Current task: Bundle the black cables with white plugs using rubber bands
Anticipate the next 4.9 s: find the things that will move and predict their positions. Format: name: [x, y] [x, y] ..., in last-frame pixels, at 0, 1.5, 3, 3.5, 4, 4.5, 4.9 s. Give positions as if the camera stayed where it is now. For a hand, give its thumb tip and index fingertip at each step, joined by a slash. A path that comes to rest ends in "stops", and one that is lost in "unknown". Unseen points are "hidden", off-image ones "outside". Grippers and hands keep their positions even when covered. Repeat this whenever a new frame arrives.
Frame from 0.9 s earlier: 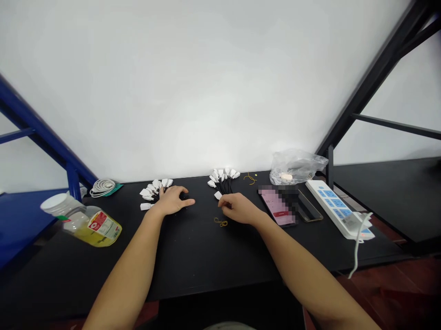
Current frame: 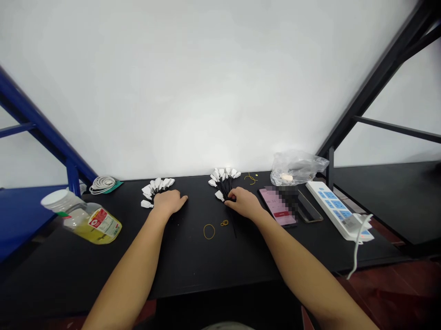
yellow rubber band: [225, 223] [215, 220] [212, 224] stops
left hand: [187, 196]/[179, 203] [219, 218]/[216, 211] [206, 194]/[208, 179] [212, 197]/[213, 184] [204, 185]/[209, 188] [208, 184]/[211, 192] [207, 184]/[211, 192]
right hand: [227, 203]/[230, 199] [222, 218]/[218, 219] [230, 198]/[234, 196] [235, 186]/[233, 187] [224, 195]/[224, 185] [226, 203]/[221, 199] [229, 202]/[221, 202]

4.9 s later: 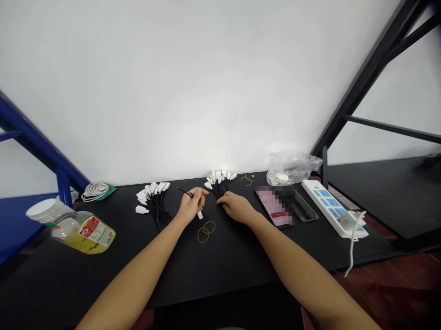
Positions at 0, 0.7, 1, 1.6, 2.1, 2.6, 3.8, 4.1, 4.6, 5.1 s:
bunch of black cables with white plugs: [221, 184] [221, 184] [207, 201] [201, 200] [197, 200] [198, 202] [194, 203] [195, 204] [204, 201] [200, 201]
left hand: [202, 187]/[207, 194] [209, 196]/[210, 191] [213, 202]/[214, 192] [211, 196]/[212, 199] [208, 195]/[208, 198] [208, 200]/[208, 199] [204, 202]/[210, 199] [205, 203]/[211, 200] [214, 202]/[210, 201] [209, 193]/[211, 196]
right hand: [226, 204]/[218, 204] [226, 195]/[223, 197] [220, 206]/[219, 206] [215, 207]/[210, 201] [216, 211]/[205, 205] [216, 212]/[207, 204] [218, 212]/[211, 208] [219, 204]/[213, 200] [220, 196]/[216, 191] [213, 206]/[208, 189]

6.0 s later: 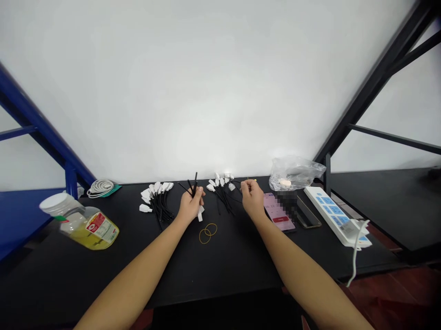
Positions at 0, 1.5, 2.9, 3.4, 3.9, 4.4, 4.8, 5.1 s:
bunch of black cables with white plugs: [195, 198] [191, 198] [196, 200] [207, 200] [199, 197] [196, 197] [198, 199] [209, 202]
left hand: [202, 186]/[204, 194] [193, 182]/[193, 196] [202, 189]/[203, 194] [213, 199]/[210, 202] [207, 191]/[204, 196] [203, 187]/[201, 194] [204, 190]/[204, 197] [215, 202]/[217, 197]
right hand: [243, 183]/[241, 187] [237, 198]/[235, 191] [236, 190]/[234, 193] [222, 201]/[223, 186] [224, 202]/[224, 195] [227, 205]/[231, 206] [233, 195]/[232, 199] [226, 195]/[224, 199]

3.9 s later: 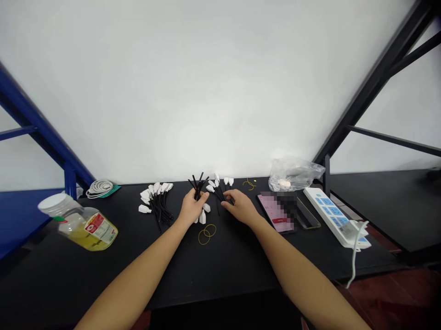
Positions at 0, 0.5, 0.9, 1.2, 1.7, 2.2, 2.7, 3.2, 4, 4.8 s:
bunch of black cables with white plugs: [198, 198] [196, 198] [198, 199] [209, 203] [195, 197] [193, 198] [200, 199] [195, 197] [194, 197] [206, 202]
left hand: [207, 192]/[204, 197] [203, 188]/[201, 195] [204, 190]/[204, 198] [215, 203]/[217, 198] [203, 188]/[202, 193] [199, 189]/[200, 196] [208, 193]/[209, 191] [203, 189]/[200, 191] [201, 188]/[197, 194] [215, 201]/[214, 201]
right hand: [224, 203]/[224, 195] [226, 206]/[231, 207] [233, 196]/[232, 200] [226, 196]/[224, 200] [229, 205]/[231, 206] [229, 204]/[232, 203] [229, 193]/[227, 195] [228, 196]/[225, 189] [217, 217]/[214, 208] [236, 186]/[228, 188]

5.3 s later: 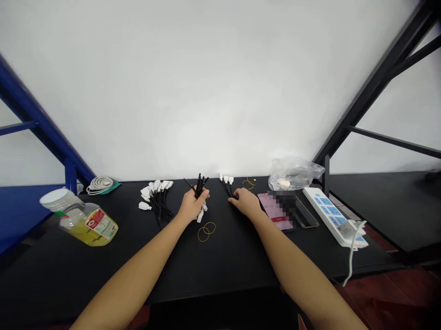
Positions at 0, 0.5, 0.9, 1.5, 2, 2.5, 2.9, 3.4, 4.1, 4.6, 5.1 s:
bunch of black cables with white plugs: [198, 196] [208, 201] [195, 195] [198, 198] [196, 199] [190, 198] [194, 196] [203, 205] [189, 194] [190, 194] [194, 198]
left hand: [207, 191]/[206, 192] [217, 206]/[219, 198] [203, 189]/[203, 191] [206, 192]/[207, 186] [206, 191]/[204, 189] [195, 186]/[193, 189] [201, 187]/[200, 195] [214, 206]/[215, 200] [196, 184]/[194, 186] [197, 183]/[196, 194] [199, 185]/[196, 197]
right hand: [230, 199]/[234, 198] [231, 190]/[229, 194] [232, 190]/[235, 186] [228, 192]/[226, 193] [226, 201]/[228, 188] [235, 204]/[233, 193] [240, 206]/[236, 196] [223, 215]/[222, 202] [211, 221]/[208, 217] [208, 231]/[206, 223] [213, 230]/[213, 230]

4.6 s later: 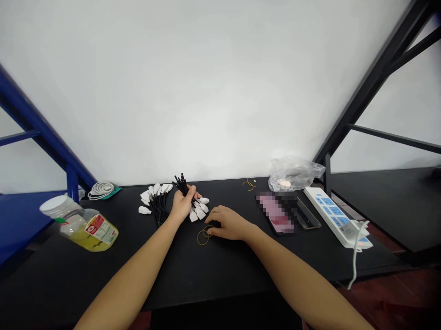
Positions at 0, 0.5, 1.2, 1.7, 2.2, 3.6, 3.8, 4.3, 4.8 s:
bunch of black cables with white plugs: [189, 197] [193, 200] [194, 199] [196, 203] [201, 206] [203, 209] [203, 208] stops
yellow rubber band: [209, 231] [209, 231] [211, 228] [221, 205] [218, 204] [217, 207] [216, 205] [215, 207] [210, 209]
left hand: [195, 185]/[195, 197] [197, 187]/[195, 200] [201, 188]/[201, 193] [203, 192]/[198, 204] [216, 206]/[213, 207] [214, 212]/[216, 202] [215, 211]/[214, 197] [215, 215]/[215, 196] [213, 209]/[216, 197]
right hand: [208, 233]/[205, 226] [213, 232]/[213, 233] [216, 230]/[215, 232] [218, 201]/[220, 201] [220, 200]/[220, 199] [210, 216]/[212, 198] [210, 216]/[215, 191] [209, 218]/[218, 191] [213, 209]/[215, 205]

